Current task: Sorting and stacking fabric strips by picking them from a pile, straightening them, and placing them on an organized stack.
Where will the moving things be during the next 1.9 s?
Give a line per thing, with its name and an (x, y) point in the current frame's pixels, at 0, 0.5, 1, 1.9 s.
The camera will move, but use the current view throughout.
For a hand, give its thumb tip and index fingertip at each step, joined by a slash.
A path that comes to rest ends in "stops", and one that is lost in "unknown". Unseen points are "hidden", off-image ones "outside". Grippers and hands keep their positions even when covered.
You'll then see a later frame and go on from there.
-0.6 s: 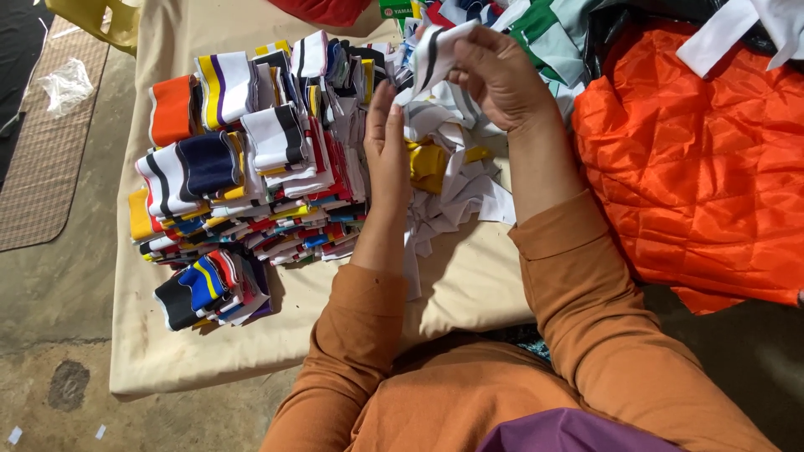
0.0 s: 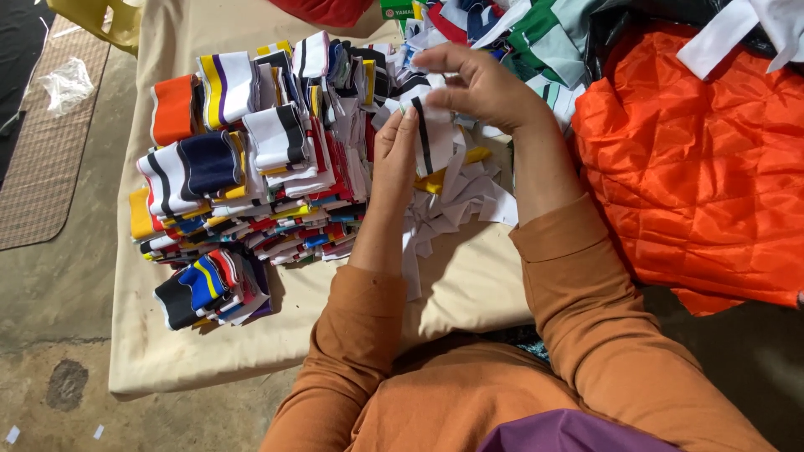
left hand: (412, 111)/(430, 108) (392, 106)/(413, 103) (393, 106)/(452, 109) (435, 130)/(432, 116)
right hand: (425, 95)/(416, 71) (419, 93)/(422, 101) (449, 93)/(441, 112) (425, 79)/(429, 114)

